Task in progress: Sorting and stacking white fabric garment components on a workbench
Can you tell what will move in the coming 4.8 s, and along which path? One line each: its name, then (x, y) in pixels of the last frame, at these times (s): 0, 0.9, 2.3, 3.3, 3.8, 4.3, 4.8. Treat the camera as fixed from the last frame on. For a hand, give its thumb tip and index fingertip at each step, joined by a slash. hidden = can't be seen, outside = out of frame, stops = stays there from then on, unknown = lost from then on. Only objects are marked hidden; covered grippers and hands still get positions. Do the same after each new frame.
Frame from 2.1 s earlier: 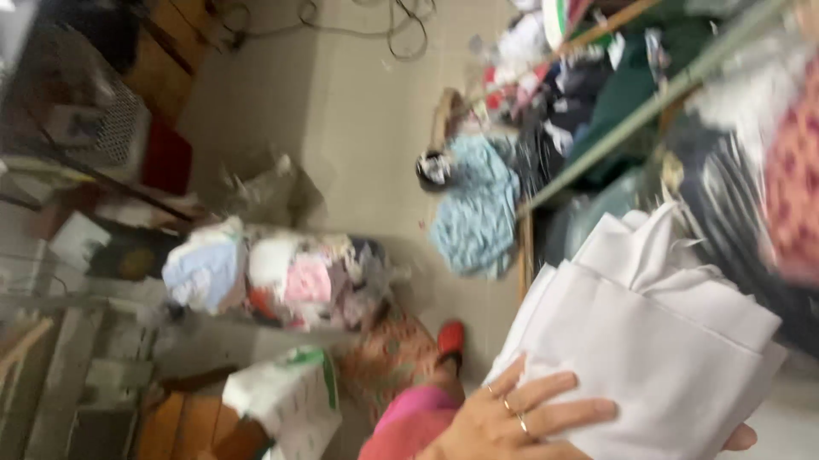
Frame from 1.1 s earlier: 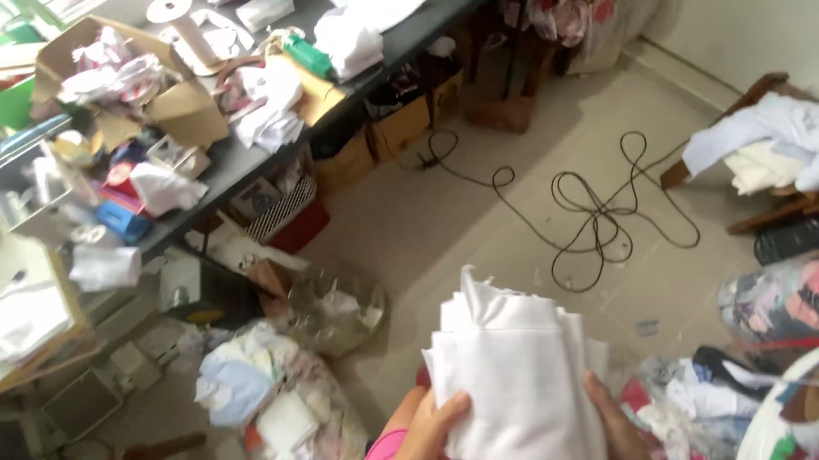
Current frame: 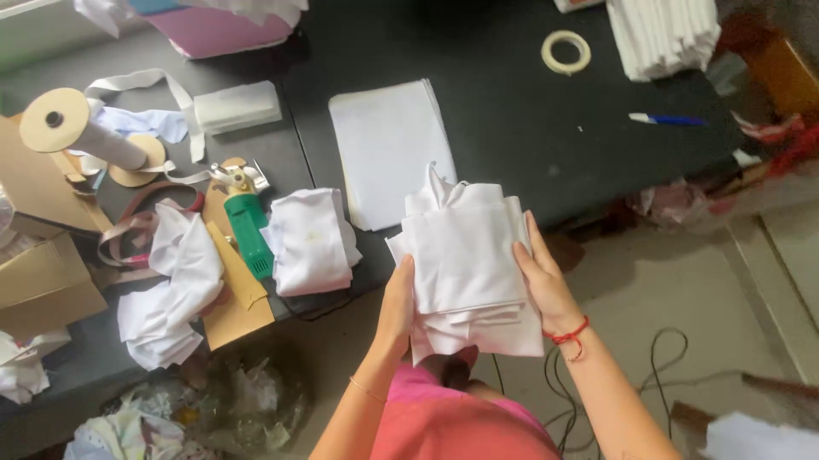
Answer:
stack of white fabric pieces: (467, 268) (382, 132) (401, 110) stops
folded long white fabric strips: hidden hidden (461, 157) (511, 128) (469, 156) (480, 157) (531, 77)
left hand: (416, 247)/(416, 245) (386, 191)/(364, 194) (323, 189)/(316, 187) (490, 159)/(471, 137) (483, 194)/(452, 177) (506, 201)/(482, 175) (450, 233)/(428, 180)
right hand: (517, 244)/(529, 214) (447, 180)/(452, 169) (536, 143)/(527, 147) (548, 112)/(539, 109) (464, 163)/(468, 151) (481, 180)/(492, 172) (554, 75)/(539, 69)

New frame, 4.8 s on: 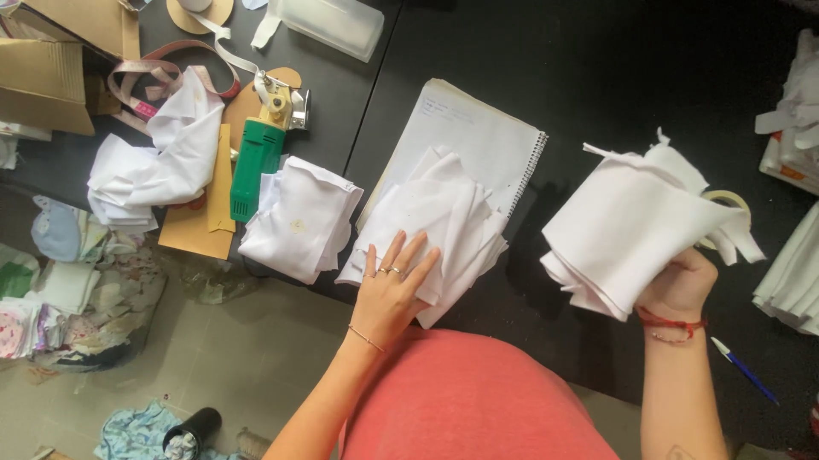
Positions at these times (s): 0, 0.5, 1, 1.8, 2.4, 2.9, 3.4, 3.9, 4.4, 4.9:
stack of white fabric pieces: (435, 227) (407, 224) (388, 230) (430, 245) (414, 233) (410, 254) stops
folded long white fabric strips: (640, 224) (605, 133) stops
bundle of curved white fabric pieces: hidden hidden hidden (506, 262) (500, 264) (498, 260) (469, 254) (481, 246) (474, 250) (549, 280)
left hand: (425, 303)/(437, 252) (315, 196)/(318, 184) (291, 195)/(312, 182) (379, 282)/(354, 247) (425, 264)/(443, 242) (359, 243)/(365, 205) (462, 321)/(486, 302) (406, 250)/(400, 228) (448, 247)/(430, 236) (414, 276)/(417, 267)
right hand: (663, 249)/(655, 225) (564, 218)/(573, 211) (476, 264)/(486, 258) (516, 265)/(513, 253) (515, 267)/(517, 256) (519, 264)/(542, 242) (509, 321)/(505, 242) (521, 241)/(523, 226) (502, 253)/(506, 232) (556, 271)/(568, 264)

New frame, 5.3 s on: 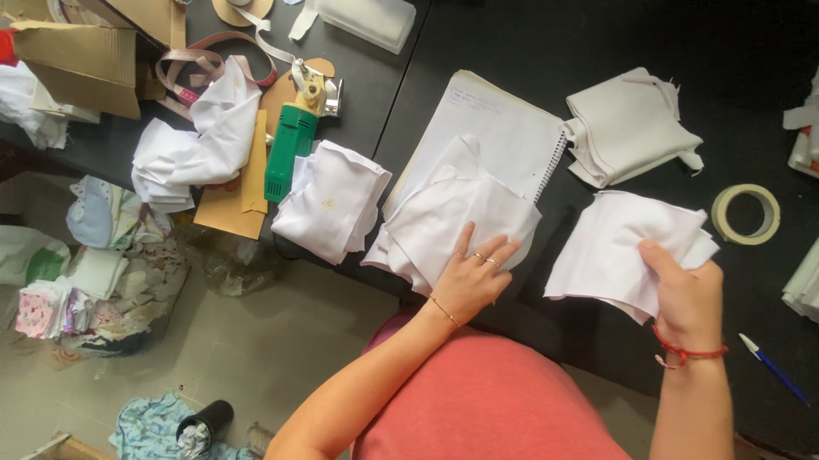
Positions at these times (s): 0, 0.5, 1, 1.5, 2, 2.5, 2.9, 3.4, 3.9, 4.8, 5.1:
bundle of curved white fabric pieces: (624, 253) (665, 253) (606, 249) (492, 225) (462, 225) (548, 229) (654, 202) (611, 195) stops
bundle of large white fabric panels: hidden hidden hidden hidden hidden hidden hidden hidden (536, 266) (606, 277) (556, 269)
left hand: (498, 263)/(493, 287) (454, 221)/(468, 202) (425, 222)/(428, 196) (397, 261)/(384, 234) (427, 265)/(411, 252) (535, 334)/(553, 315) (437, 245)/(408, 217) (430, 233)/(414, 220) (547, 370)/(554, 324) (576, 306)/(540, 267) (512, 255)/(516, 226)
right hand: (642, 245)/(649, 234) (689, 250)/(702, 236) (621, 243)/(624, 222) (507, 251)/(498, 233) (444, 292)/(443, 245) (541, 247)/(545, 238) (673, 225)/(701, 199) (530, 270)/(524, 253) (553, 261)/(533, 261) (611, 301)/(612, 275) (566, 341)/(560, 341)

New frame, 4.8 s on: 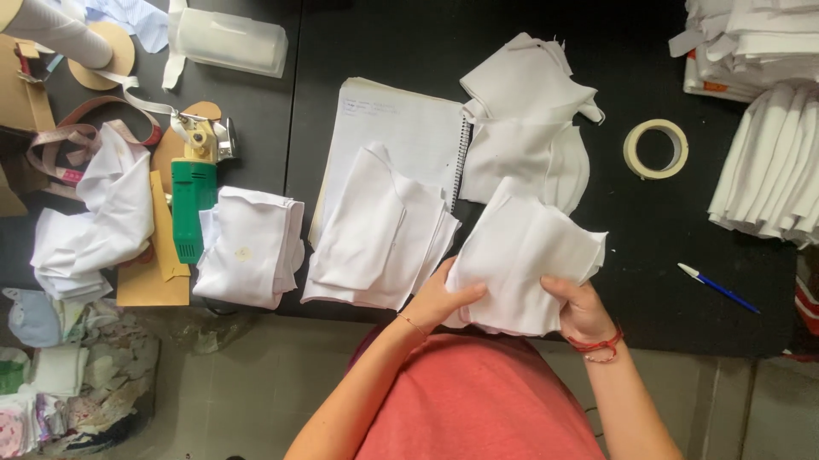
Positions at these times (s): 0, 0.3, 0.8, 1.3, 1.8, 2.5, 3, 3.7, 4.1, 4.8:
stack of white fabric pieces: (377, 233) (377, 233) (377, 233) (377, 233) (377, 233) (382, 233) (373, 253) stops
small rounded white fabric panels: hidden hidden (521, 279) (591, 323) (582, 305) stops
bundle of large white fabric panels: (525, 256) (481, 258) (460, 248) (464, 249) (455, 262) (498, 305) (488, 274) (511, 280) (522, 285) (430, 62)
white sleeve pieces with yellow mark: hidden hidden hidden hidden hidden hidden (371, 231) (379, 226) (378, 227) (388, 220)
left hand: (500, 294)/(470, 258) (441, 253)/(437, 223) (489, 299)/(502, 288) (492, 300)/(500, 296) (371, 264)/(331, 228) (339, 227)/(322, 231) (472, 335)/(479, 306) (354, 249)/(340, 260) (358, 252)/(338, 242) (357, 217)/(335, 223)
right hand: (542, 273)/(540, 246) (514, 322)/(510, 323) (519, 286)/(519, 239) (624, 302)/(620, 290) (488, 261)/(473, 232) (527, 292)/(503, 293) (524, 287)/(498, 287) (545, 279)/(523, 287) (555, 285)/(538, 290) (451, 110)/(447, 108)

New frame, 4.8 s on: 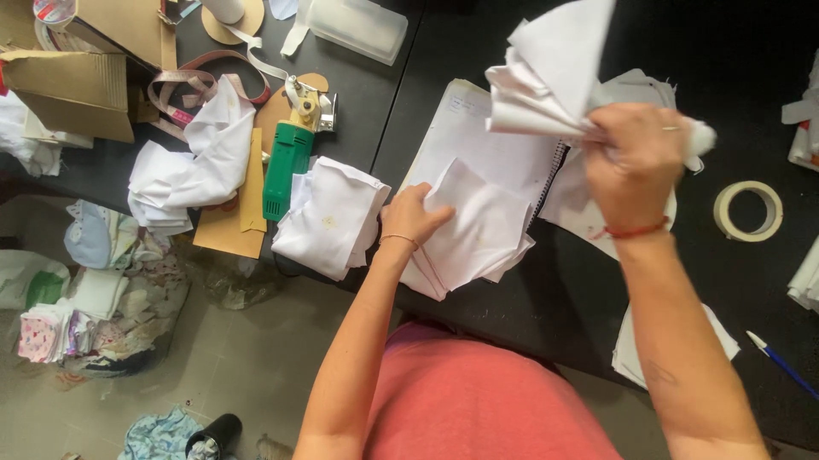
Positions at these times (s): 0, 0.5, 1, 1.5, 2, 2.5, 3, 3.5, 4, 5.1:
bundle of large white fabric panels: (563, 77) (518, 129) stops
white sleeve pieces with yellow mark: (473, 220) (604, 256) (575, 293) (559, 301) stops
left hand: (447, 209)/(423, 210) (592, 286)/(575, 253) (541, 313)/(532, 288) (499, 322)/(498, 289) (469, 264)/(475, 246) (471, 279)/(480, 253) stops
right hand: (590, 127)/(590, 124) (638, 280)/(595, 257) (604, 296)/(596, 264) (643, 267)/(638, 256) (545, 291)/(542, 261) stops

